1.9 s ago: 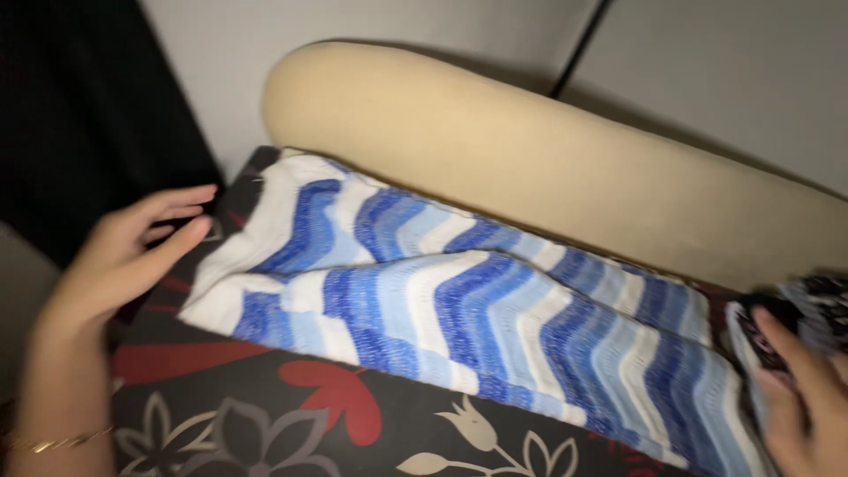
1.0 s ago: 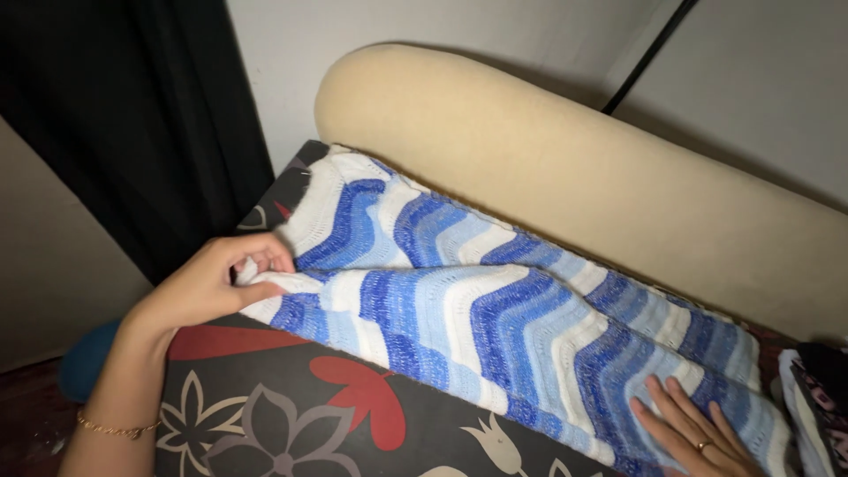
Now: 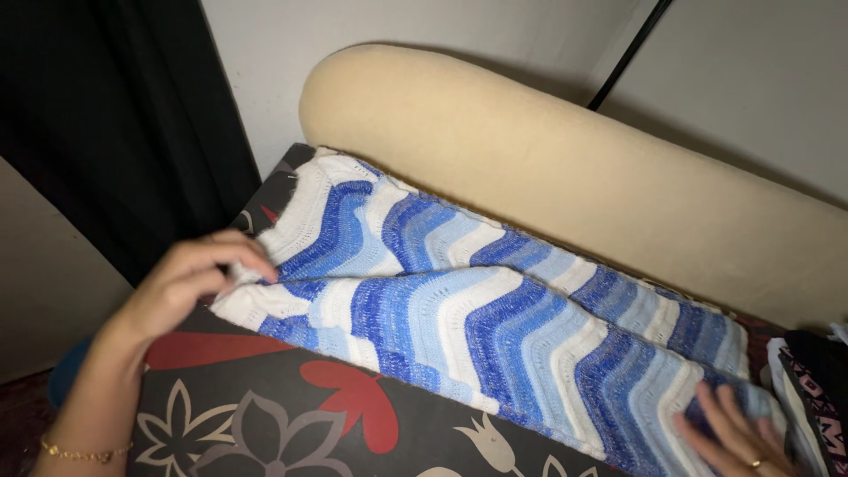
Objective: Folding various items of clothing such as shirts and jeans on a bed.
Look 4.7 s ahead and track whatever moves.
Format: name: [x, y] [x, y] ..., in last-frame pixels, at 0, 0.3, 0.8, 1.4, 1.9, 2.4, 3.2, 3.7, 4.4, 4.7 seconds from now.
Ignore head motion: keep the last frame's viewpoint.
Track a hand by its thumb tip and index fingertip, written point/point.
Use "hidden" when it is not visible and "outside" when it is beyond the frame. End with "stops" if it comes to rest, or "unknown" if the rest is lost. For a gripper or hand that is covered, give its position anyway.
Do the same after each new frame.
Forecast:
blue and white wavy knit sweater: [484, 318] [478, 312] [482, 314] [477, 322] [473, 317] [472, 322] [503, 305] [503, 305] [585, 303] [583, 302]
left hand: [229, 293]/[264, 287] [287, 198]/[291, 175] [283, 214]/[268, 213] [274, 238]/[254, 237] [252, 242]/[219, 260] [238, 264]/[204, 279] [316, 256]/[302, 199] [593, 426]/[632, 326] [688, 407]/[648, 356] [689, 406]/[659, 358]
right hand: outside/[672, 421] [628, 390]/[634, 321] [604, 383]/[598, 325] [601, 388]/[593, 333] [601, 392]/[596, 333] [599, 391]/[596, 332] [601, 390]/[602, 329] outside [749, 422]/[791, 386] [760, 425]/[799, 395]

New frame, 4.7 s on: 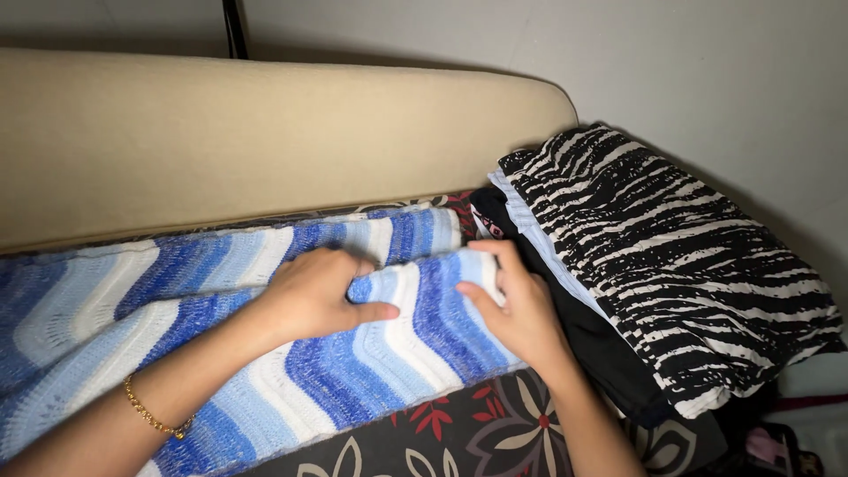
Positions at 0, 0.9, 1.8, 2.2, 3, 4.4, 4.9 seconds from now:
blue and white wavy knit sweater: [199, 318] [193, 343] [127, 371] [125, 375] [101, 426] outside outside
left hand: [395, 322]/[370, 288] [428, 347]/[421, 278] [416, 328]/[393, 250] [417, 335]/[405, 259] [124, 161]/[291, 159] outside outside
right hand: [458, 293]/[474, 250] [468, 277]/[475, 293] [514, 273]/[476, 251] [471, 284]/[460, 265] [313, 256]/[316, 174] outside [112, 228]/[146, 164]

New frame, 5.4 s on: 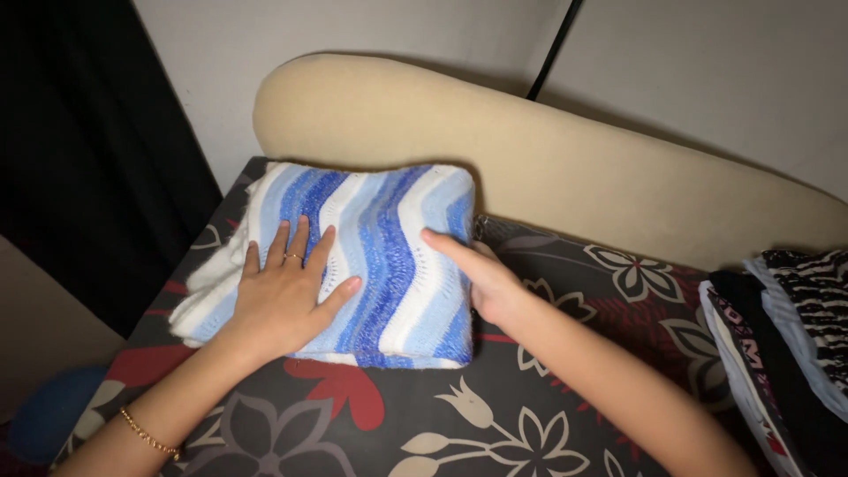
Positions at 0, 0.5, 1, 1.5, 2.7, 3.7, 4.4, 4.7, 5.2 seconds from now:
blue and white wavy knit sweater: [351, 265] [475, 172] [503, 341] [490, 343] [527, 333] outside outside outside outside
left hand: [354, 284]/[323, 228] [458, 247]/[386, 179] [403, 301]/[421, 259] [446, 320]/[442, 255] [433, 275]/[448, 268] outside outside outside outside
right hand: [425, 239]/[417, 243] [495, 173]/[492, 82] [517, 445]/[512, 417] [509, 397]/[508, 322] [634, 308]/[605, 285] outside outside outside unknown

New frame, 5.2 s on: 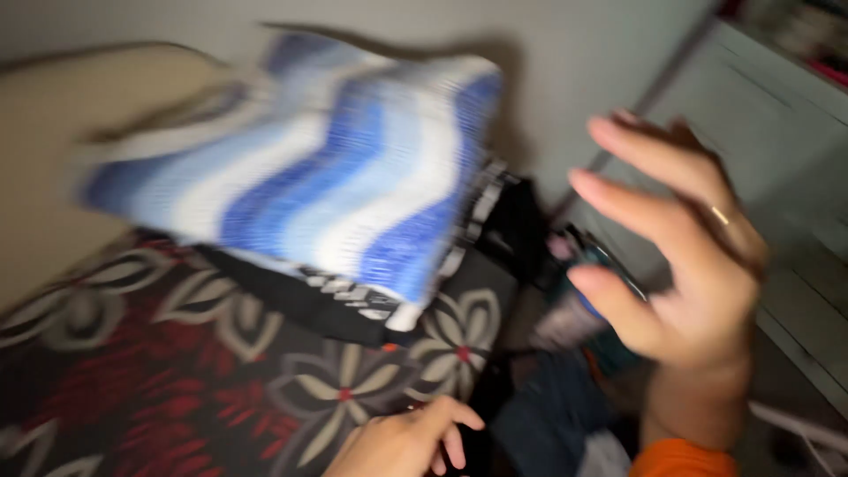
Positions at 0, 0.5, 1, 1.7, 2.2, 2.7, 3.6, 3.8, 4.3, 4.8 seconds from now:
medium blue jeans: [550, 417] [550, 417] [614, 471] [652, 432] outside [441, 339] [41, 429] [39, 398] [103, 320] [131, 290]
left hand: [441, 456]/[467, 425] [658, 427]/[650, 390] outside/[566, 443] [581, 462]/[576, 392] [690, 402]/[683, 237] [336, 420]/[362, 212] outside outside outside outside
right hand: [565, 263]/[581, 180] [757, 440]/[775, 429] outside/[603, 447] outside outside [542, 408]/[574, 305] outside outside [190, 129]/[167, 122] [222, 98]/[194, 86]

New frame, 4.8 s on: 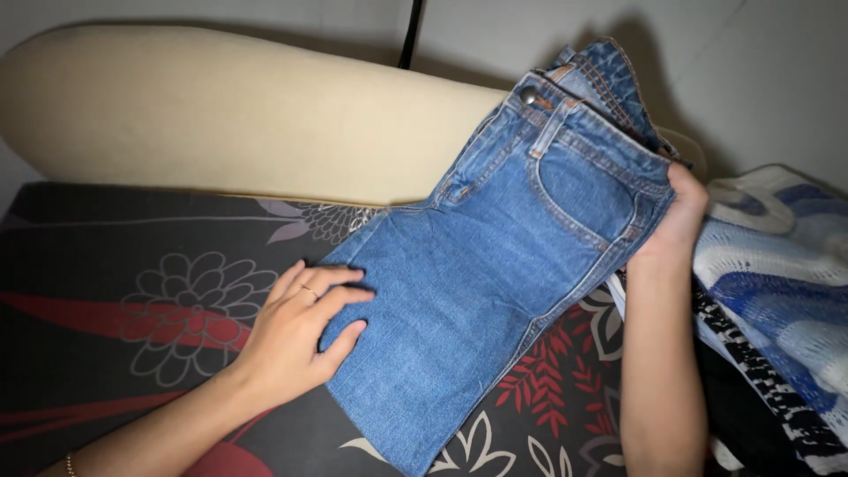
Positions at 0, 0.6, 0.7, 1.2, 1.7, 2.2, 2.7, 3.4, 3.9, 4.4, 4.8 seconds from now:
medium blue jeans: [497, 258] [436, 331] [459, 294] [420, 326] [408, 345] [408, 324] [411, 324] [526, 221] [845, 213] [817, 271] [834, 273]
left hand: [362, 329]/[367, 300] [326, 319]/[348, 281] [333, 339]/[341, 283] [304, 309]/[338, 284] [291, 297]/[340, 292] [341, 236]/[316, 191] [427, 250]/[392, 205] [320, 164]/[442, 180] [783, 92]/[798, 71] [800, 170]/[786, 180] [802, 171]/[726, 138]
right hand: [671, 163]/[652, 144] [496, 267]/[487, 252] [591, 196]/[598, 181] [631, 303]/[585, 251] [432, 278]/[430, 222] [483, 235]/[485, 244] [480, 231]/[470, 236] [715, 232]/[716, 190] outside outside outside

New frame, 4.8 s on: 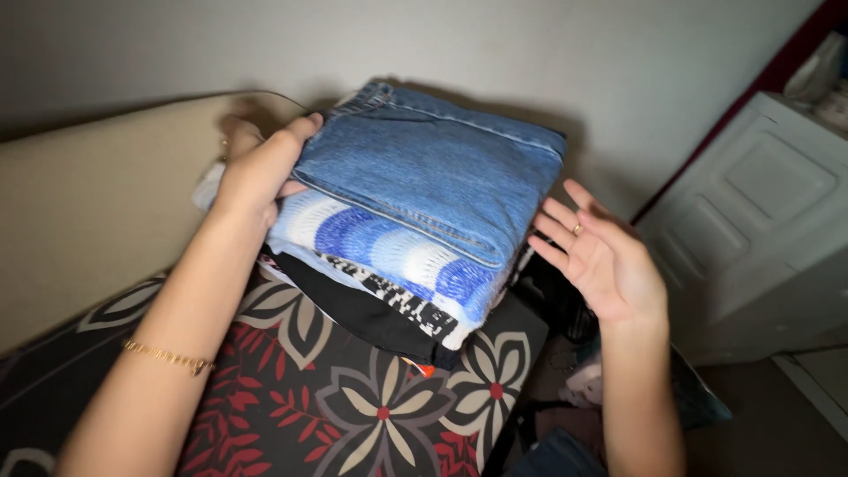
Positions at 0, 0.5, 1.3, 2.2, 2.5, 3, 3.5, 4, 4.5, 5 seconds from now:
medium blue jeans: [431, 172] [452, 129] stops
light faded blue jeans: [556, 457] [556, 457] outside [754, 439] [411, 364] outside [135, 437] [99, 476] [194, 437] [149, 444]
left hand: [315, 124]/[260, 118] [689, 384]/[714, 279] outside outside/[636, 262] outside/[213, 330] outside outside outside outside outside
right hand: [585, 213]/[564, 184] [747, 364]/[727, 305] outside outside [554, 322]/[552, 255] [331, 410]/[276, 441] outside [6, 432]/outside outside [183, 365]/[192, 295]

